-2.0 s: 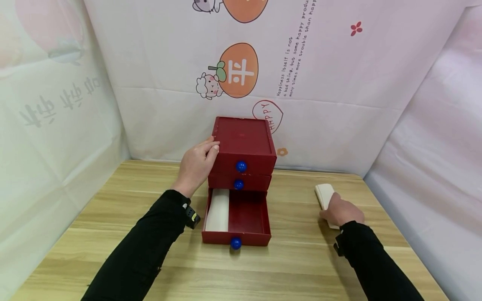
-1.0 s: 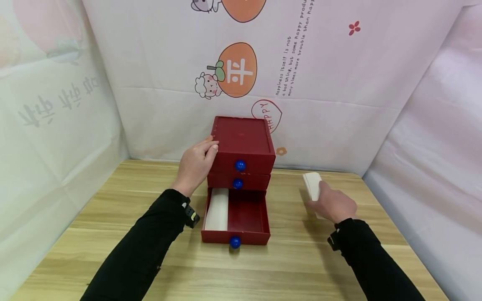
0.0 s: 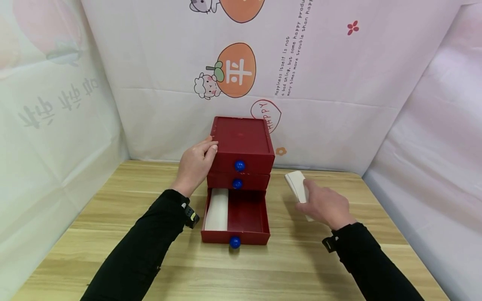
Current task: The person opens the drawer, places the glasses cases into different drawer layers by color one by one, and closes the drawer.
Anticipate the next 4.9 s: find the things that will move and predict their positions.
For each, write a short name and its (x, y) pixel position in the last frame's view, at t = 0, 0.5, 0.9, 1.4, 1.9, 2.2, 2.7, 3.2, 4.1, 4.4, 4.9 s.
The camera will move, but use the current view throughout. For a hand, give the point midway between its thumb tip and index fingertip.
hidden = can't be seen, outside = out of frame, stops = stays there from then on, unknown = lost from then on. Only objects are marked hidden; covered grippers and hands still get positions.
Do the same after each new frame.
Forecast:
white glasses case: (301, 193) (294, 197) (290, 199) (284, 203) (278, 206) (272, 207) (258, 212) (247, 213) (243, 209) stops
right hand: (306, 195) (301, 197) (297, 200) (293, 203) (287, 208) (281, 211) (267, 214) (255, 213) (248, 213) stops

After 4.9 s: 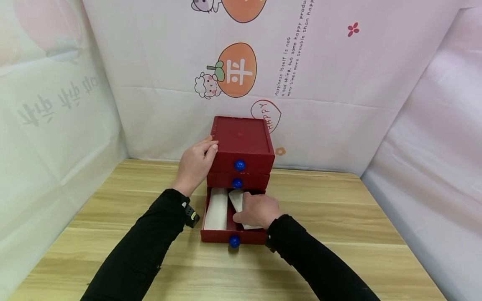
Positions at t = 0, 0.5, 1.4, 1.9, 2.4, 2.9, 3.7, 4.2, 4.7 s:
right hand: (247, 212) (245, 211) (241, 213) (239, 212) (239, 211) (239, 213) (237, 208) (233, 211) (230, 232)

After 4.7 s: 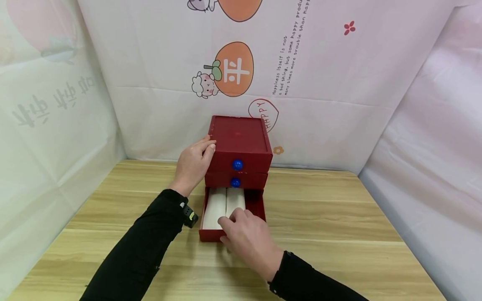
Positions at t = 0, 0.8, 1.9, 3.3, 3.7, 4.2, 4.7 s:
white glasses case: (236, 207) (236, 207) (236, 207) (237, 204) (237, 201) (237, 198) (237, 196)
red drawer with blue knob: (234, 217) (234, 217) (234, 217) (235, 212) (235, 208) (235, 205) (235, 202)
right hand: (229, 232) (229, 243) (232, 246) (239, 239) (239, 234) (240, 228) (240, 224)

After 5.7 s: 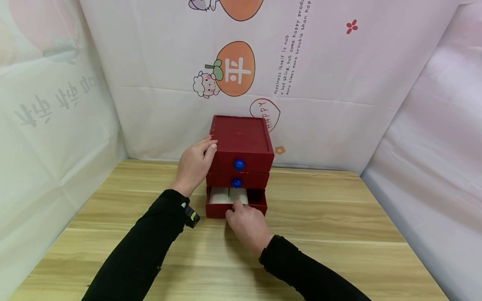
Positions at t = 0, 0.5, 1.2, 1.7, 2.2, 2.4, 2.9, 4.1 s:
right hand: (242, 218) (242, 215) (239, 212) (238, 208) (239, 208) (240, 208) (240, 205) (237, 200)

